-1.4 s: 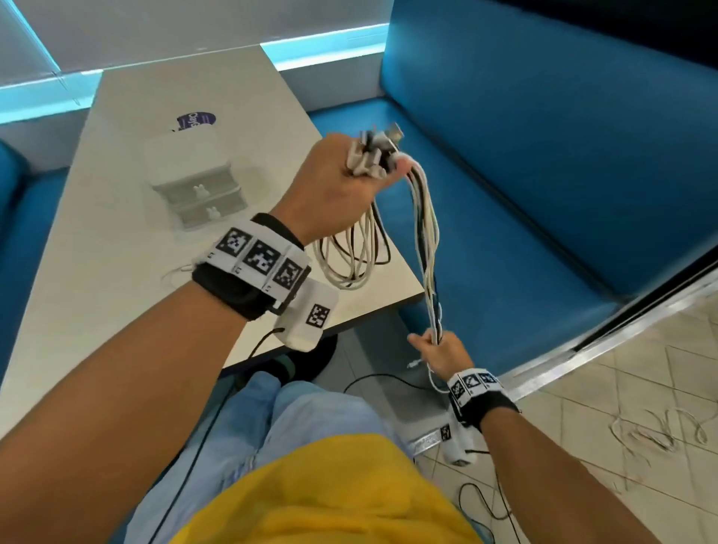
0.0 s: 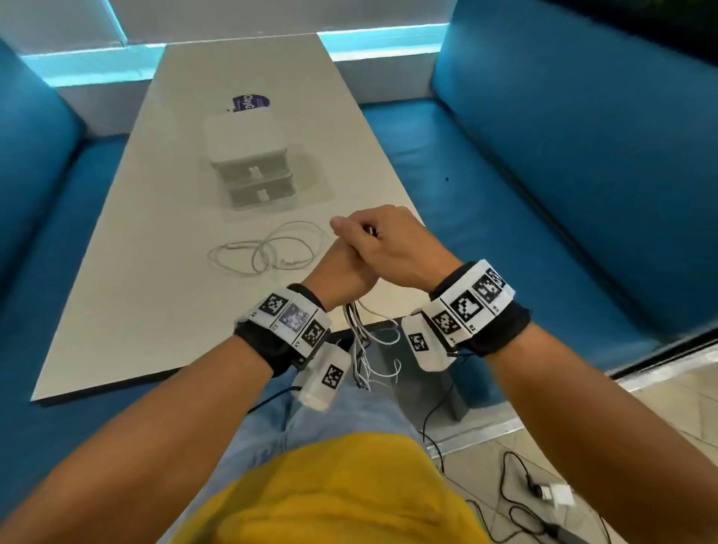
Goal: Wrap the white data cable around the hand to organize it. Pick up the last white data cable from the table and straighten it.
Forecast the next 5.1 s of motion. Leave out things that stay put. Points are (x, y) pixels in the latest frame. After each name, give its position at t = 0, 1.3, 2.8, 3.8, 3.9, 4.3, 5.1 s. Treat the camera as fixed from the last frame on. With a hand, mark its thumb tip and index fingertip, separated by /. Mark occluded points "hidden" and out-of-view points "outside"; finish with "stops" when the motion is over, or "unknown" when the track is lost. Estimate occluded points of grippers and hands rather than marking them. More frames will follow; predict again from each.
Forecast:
bundle of black and white data cables: (359, 320) (221, 335) (203, 334) (270, 323) (267, 324) (269, 331) (246, 329)
single white data cable: (267, 251) (257, 251) (259, 264) (294, 303) (288, 301) (287, 307) (279, 248)
left hand: (373, 247)/(384, 236) (222, 277)/(230, 280) (145, 261)/(165, 288) (306, 298)/(304, 286) (302, 290)/(295, 284) (281, 281)/(292, 272) (244, 280)/(248, 279)
right hand: (335, 217)/(343, 248) (332, 213)/(334, 219) (297, 302)/(315, 312) (297, 261)/(299, 253) (294, 256)/(293, 251) (310, 289)/(311, 296) (335, 238)/(331, 241)

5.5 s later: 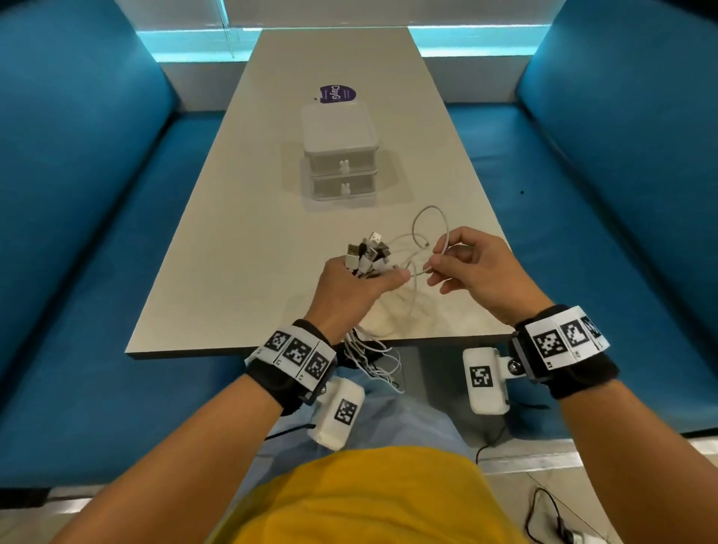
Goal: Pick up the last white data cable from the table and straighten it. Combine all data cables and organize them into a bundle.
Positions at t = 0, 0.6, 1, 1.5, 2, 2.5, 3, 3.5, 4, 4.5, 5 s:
bundle of black and white data cables: (361, 320) (487, 307) (523, 313) (541, 335) (545, 325) (568, 340) (552, 344) (509, 281) (484, 304) (498, 312) (457, 217)
single white data cable: (422, 247) (561, 330) (586, 350) hidden hidden hidden hidden hidden hidden hidden hidden
left hand: (408, 272)/(395, 269) (558, 260)/(565, 271) (617, 258)/(578, 253) (638, 302)/(642, 303) (638, 241)/(618, 280) (636, 284)/(643, 297) (633, 283)/(651, 304) (512, 161)/(523, 198) (515, 279)/(491, 282) (536, 281)/(498, 280) (450, 184)/(430, 192)
right hand: (433, 259)/(433, 255) (595, 380)/(580, 369) (583, 482)/(590, 484) (605, 394)/(600, 372) (532, 372)/(530, 371) outside/(696, 202) (658, 155)/(581, 193) (545, 304)/(536, 345) (526, 273)/(519, 287) (556, 227)/(536, 260) (537, 325)/(540, 358)

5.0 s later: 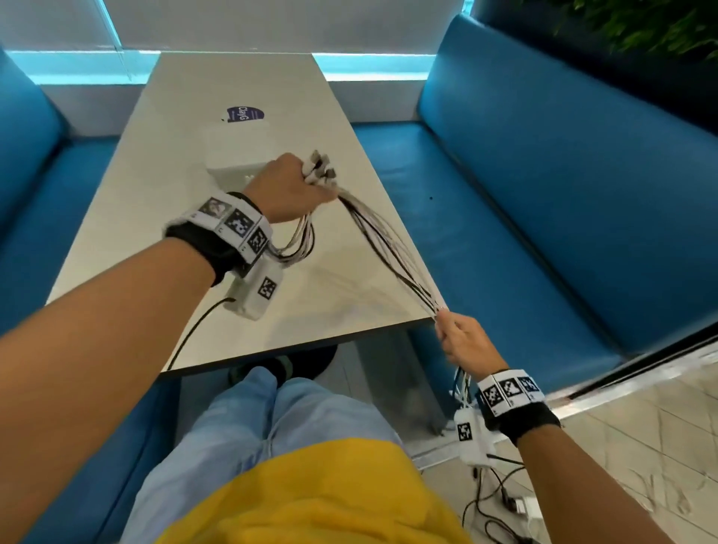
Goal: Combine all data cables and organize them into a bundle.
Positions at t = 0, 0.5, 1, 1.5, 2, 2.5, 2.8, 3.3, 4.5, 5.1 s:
bundle of black and white data cables: (353, 219) (396, 260) (360, 266) (436, 296) (391, 261) (385, 269) (338, 269) (262, 239) (255, 215) (232, 291)
left hand: (341, 189)/(323, 196) (401, 230)/(397, 224) (359, 208)/(347, 209) (454, 281)/(433, 258) (399, 222)/(393, 228) (400, 259)/(376, 247) (341, 139)/(330, 163) (268, 140)/(263, 173) (262, 211)/(259, 264) (222, 252)/(241, 259)
right hand: (437, 307)/(443, 336) (417, 267)/(433, 299) (452, 273)/(471, 304) (457, 224)/(435, 261) (424, 301)/(433, 321) (422, 353)/(437, 359) (475, 331)/(462, 308) (236, 250)/(259, 254) (245, 213)/(267, 230) (206, 240)/(191, 230)

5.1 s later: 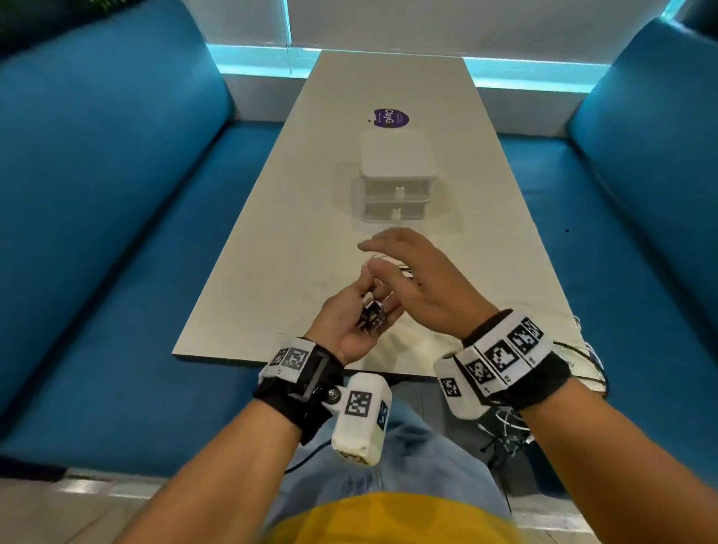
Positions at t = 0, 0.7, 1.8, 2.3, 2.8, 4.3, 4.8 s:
bundle of black and white data cables: (376, 308) (417, 290) (423, 294) (404, 291) (391, 279) (379, 280) (403, 254)
left hand: (375, 266)/(392, 278) (353, 283)/(382, 296) (347, 276)/(360, 293) (349, 273)/(360, 297) (360, 269)/(367, 292) (390, 303)/(389, 314) (428, 270)/(431, 288)
right hand: (374, 258)/(358, 243) (370, 325)/(360, 302) (374, 319)/(369, 326) (379, 323)/(389, 329) (405, 290)/(382, 244) (379, 268)/(419, 284) (397, 201)/(405, 248)

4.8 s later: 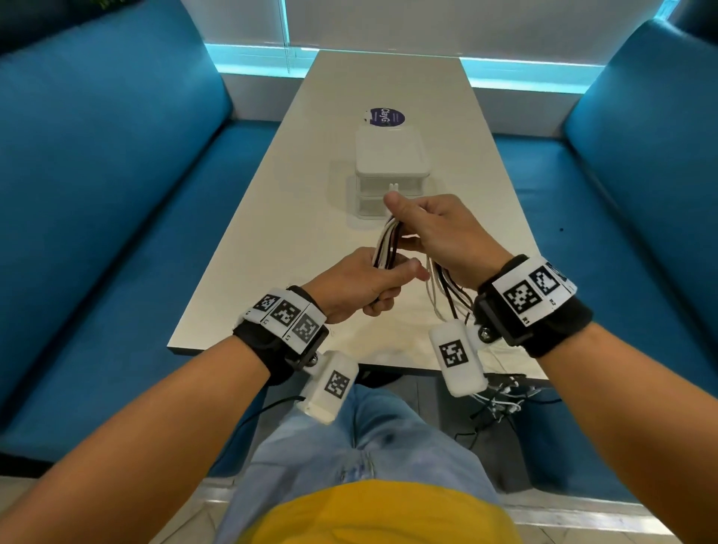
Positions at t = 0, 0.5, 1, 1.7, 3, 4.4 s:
bundle of black and white data cables: (393, 247) (405, 237) (403, 241) (425, 260) (391, 238) (636, 369)
left hand: (417, 262)/(421, 280) (439, 252)/(415, 259) (435, 279)/(428, 279) (436, 290)/(426, 286) (418, 216)/(418, 236) (693, 318)/(667, 364)
right hand: (386, 194)/(395, 241) (395, 179)/(389, 215) (392, 176)/(380, 207) (416, 152)/(408, 190) (412, 175)/(386, 196) (588, 404)/(615, 371)

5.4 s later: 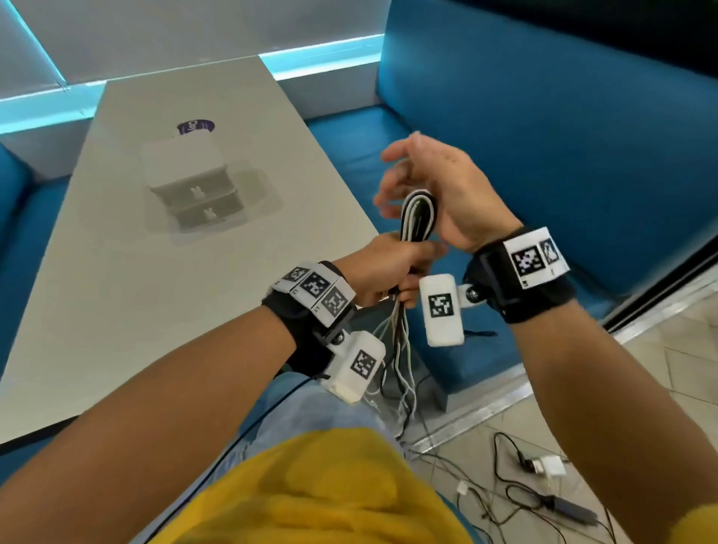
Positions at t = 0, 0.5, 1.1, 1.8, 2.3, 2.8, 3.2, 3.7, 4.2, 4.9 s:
bundle of black and white data cables: (409, 258) (381, 266) (348, 244) (296, 255) (296, 235) (295, 244) (296, 230) (307, 231) (306, 231) (311, 250)
left hand: (443, 252)/(419, 263) (417, 266)/(403, 269) (348, 181)/(336, 217) (306, 206)/(294, 224) (330, 266)/(313, 260) (318, 275)/(329, 270) (332, 248)/(306, 260) (324, 277)/(313, 270) (326, 254)/(297, 263) (327, 272)/(292, 270)
right hand: (410, 136)/(386, 162) (408, 108)/(383, 170) (361, 186)/(343, 226) (311, 260)/(300, 256) (309, 231)/(299, 237) (286, 240)/(318, 206) (285, 239)/(315, 209) (297, 250)/(339, 244) (305, 238)/(322, 232) (284, 220)/(278, 210)

